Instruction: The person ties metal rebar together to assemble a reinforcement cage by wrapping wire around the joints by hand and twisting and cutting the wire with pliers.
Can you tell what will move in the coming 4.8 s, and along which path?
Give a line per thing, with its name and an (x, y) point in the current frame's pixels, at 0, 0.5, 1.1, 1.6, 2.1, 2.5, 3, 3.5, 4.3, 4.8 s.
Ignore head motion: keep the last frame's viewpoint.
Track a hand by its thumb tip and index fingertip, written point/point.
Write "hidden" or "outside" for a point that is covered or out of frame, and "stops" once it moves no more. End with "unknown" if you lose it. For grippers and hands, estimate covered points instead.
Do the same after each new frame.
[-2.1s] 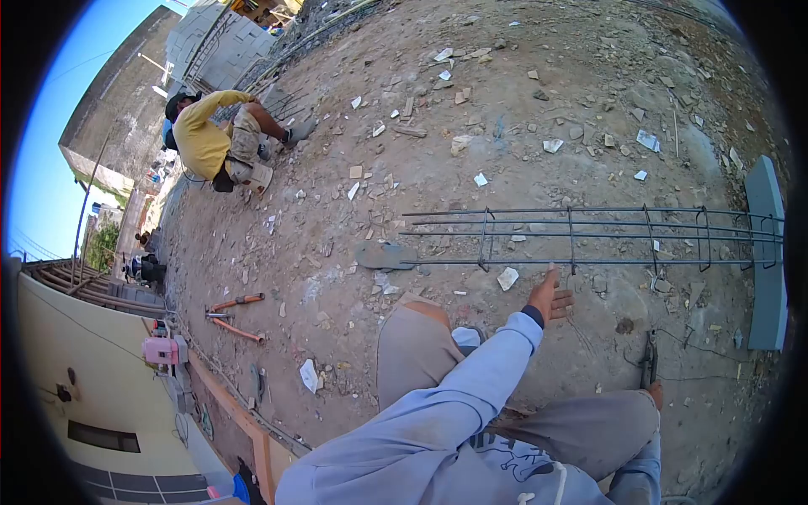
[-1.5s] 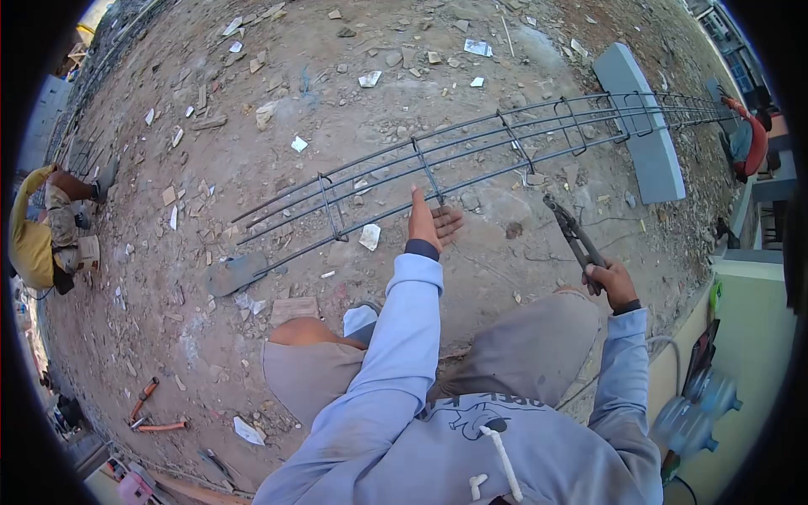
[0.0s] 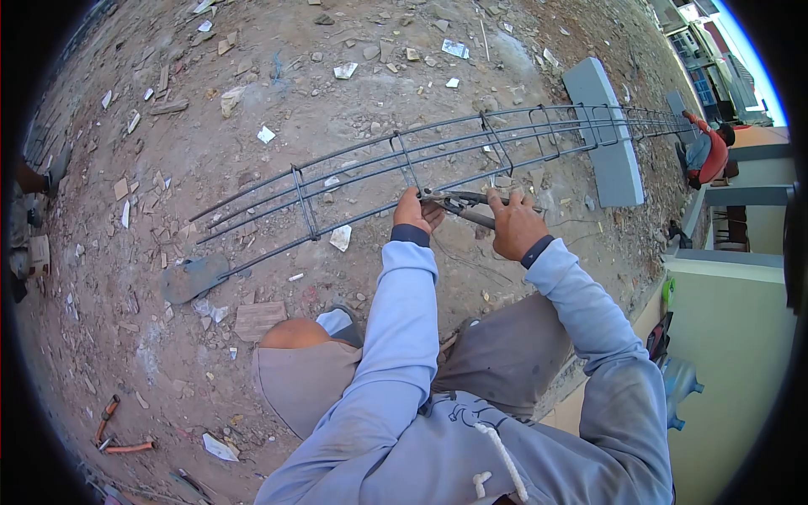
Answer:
dark metal pliers: (465, 206) (458, 223) (431, 237) (443, 260) (433, 267) (452, 270) (445, 263) (472, 268) (458, 241) (463, 240)
left hand: (413, 187)/(427, 192) (412, 188)/(428, 192) (409, 177)/(433, 192) (442, 207)/(448, 210) (425, 210)/(413, 217) (443, 217)/(454, 224) (445, 210)/(436, 237) (458, 213)/(468, 221) (445, 207)/(454, 224) (448, 210)/(457, 210)
right hand: (503, 232)/(498, 192) (486, 253)/(491, 238) (429, 269)/(430, 272) (450, 263)/(436, 284) (430, 281)/(436, 286) (455, 280)/(449, 294) (445, 283)/(446, 290) (472, 281)/(466, 294) (469, 267)/(474, 262) (476, 273)/(495, 247)

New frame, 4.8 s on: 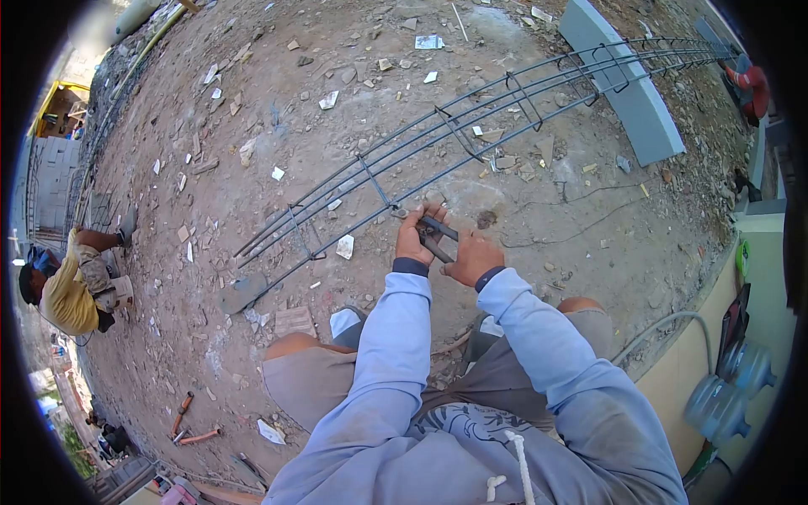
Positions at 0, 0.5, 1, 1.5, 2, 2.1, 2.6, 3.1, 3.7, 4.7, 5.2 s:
left hand: (417, 208)/(428, 205) (412, 202)/(420, 212) (399, 204)/(421, 212) (397, 210)/(418, 210) (399, 210)/(416, 215) (394, 212)/(414, 216) (403, 212)/(420, 215) (401, 210)/(418, 210) (411, 203)/(422, 211) (406, 203)/(422, 214) (410, 198)/(422, 210)
right hand: (446, 267)/(469, 237) (450, 265)/(459, 247) (444, 266)/(454, 254) (449, 264)/(451, 247) (441, 261)/(452, 264) (437, 261)/(451, 263) (448, 266)/(455, 265) (433, 268)/(439, 275) (448, 263)/(464, 250) (445, 262)/(453, 261) (449, 260)/(461, 244)

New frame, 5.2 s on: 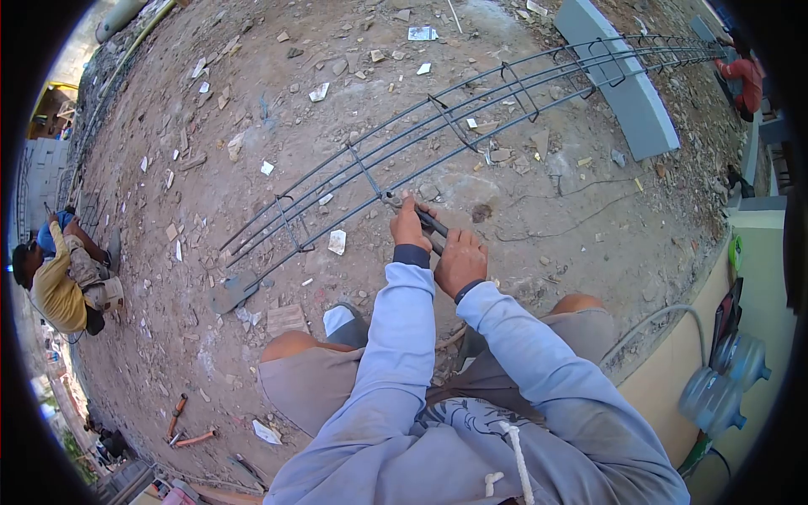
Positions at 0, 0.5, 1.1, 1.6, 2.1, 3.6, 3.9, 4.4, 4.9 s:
dark metal pliers: (431, 227) (422, 239) (422, 229) (417, 235) (428, 233) (493, 228) stops
thin tie wire piece: hidden hidden hidden hidden hidden (473, 182) (486, 164) (486, 152) (467, 151)
left hand: (405, 191)/(417, 204) (389, 203)/(405, 205) (388, 211)/(394, 209) (385, 212)/(390, 212) (399, 195)/(411, 201) (458, 154)/(456, 162) (454, 136)/(446, 144) (471, 142)/(461, 152) (466, 146)/(454, 151)
right hand: (446, 255)/(458, 238) (427, 267)/(429, 272) (439, 257)/(434, 225) (420, 259)/(431, 271) (427, 253)/(433, 256) (486, 190)/(480, 191) (496, 187)/(489, 189) (503, 170)/(495, 165) (479, 156)/(469, 150)

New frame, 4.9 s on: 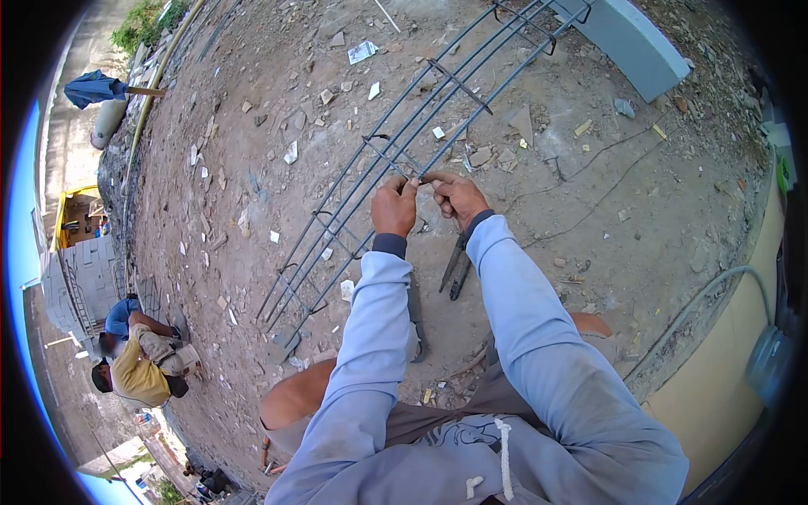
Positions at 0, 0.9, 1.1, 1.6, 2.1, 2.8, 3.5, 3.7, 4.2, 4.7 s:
left hand: (414, 181)/(407, 188) (416, 181)/(412, 173) (410, 178)/(409, 171) (394, 181)/(410, 180) (405, 184)/(409, 183) (424, 199)/(411, 191) (414, 197)/(422, 204) (409, 191)/(418, 195) (415, 189)/(420, 194) (417, 184)/(423, 183)
right hand: (435, 184)/(425, 179) (424, 186)/(427, 183) (420, 186)/(428, 184) (419, 187)/(430, 188) (419, 192)/(428, 188) (417, 191)/(428, 185) (417, 189)/(430, 194) stops

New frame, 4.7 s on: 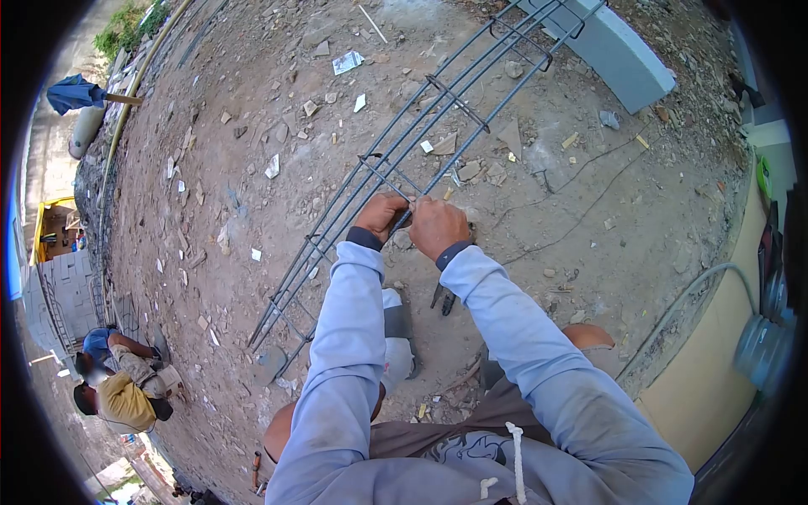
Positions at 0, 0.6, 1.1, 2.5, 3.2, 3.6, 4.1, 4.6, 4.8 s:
dark metal pliers: (443, 294) (443, 294) (443, 294) (443, 294) (443, 294) (443, 294) (454, 265) (466, 265) (477, 256)
thin tie wire piece: (412, 207) (411, 206) (409, 208) (419, 225) (411, 218) (427, 202) (432, 221) (432, 218) (427, 216)
left hand: (410, 200)/(415, 200) (407, 201)/(411, 202) (402, 199)/(402, 202) (412, 226)/(426, 218) (410, 201)/(409, 206) (410, 203)/(408, 209) (411, 201)/(409, 205) (409, 222)/(418, 221) (409, 217)/(422, 212)
right hand: (416, 208)/(425, 211) (418, 208)/(427, 213) (416, 210)/(425, 214) (423, 238)/(425, 236) (416, 246)/(419, 240) (436, 198)/(442, 199) (445, 280)/(476, 272) (460, 282)/(467, 284) (488, 278)/(490, 277)

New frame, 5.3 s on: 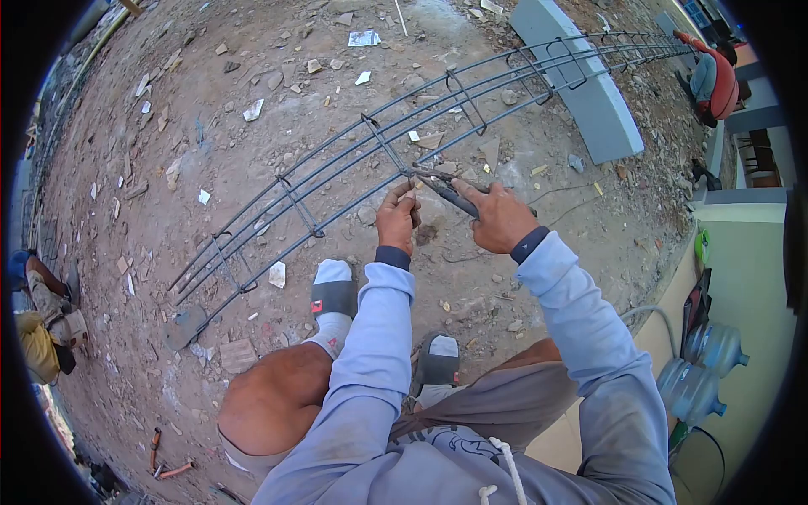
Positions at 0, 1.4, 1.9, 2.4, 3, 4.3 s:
dark metal pliers: (457, 194) (442, 203) (440, 235) (449, 231) (449, 227) (451, 224)
left hand: (412, 194)/(411, 184) (402, 196)/(411, 192) (428, 191)/(433, 190) (426, 186)/(436, 202) (429, 186)/(441, 194) (414, 175)/(440, 176)
right hand: (481, 223)/(463, 182) (462, 222)/(471, 217) (443, 264)/(460, 248) (460, 263)/(452, 271) (460, 263)/(482, 236) (470, 239)/(466, 239)

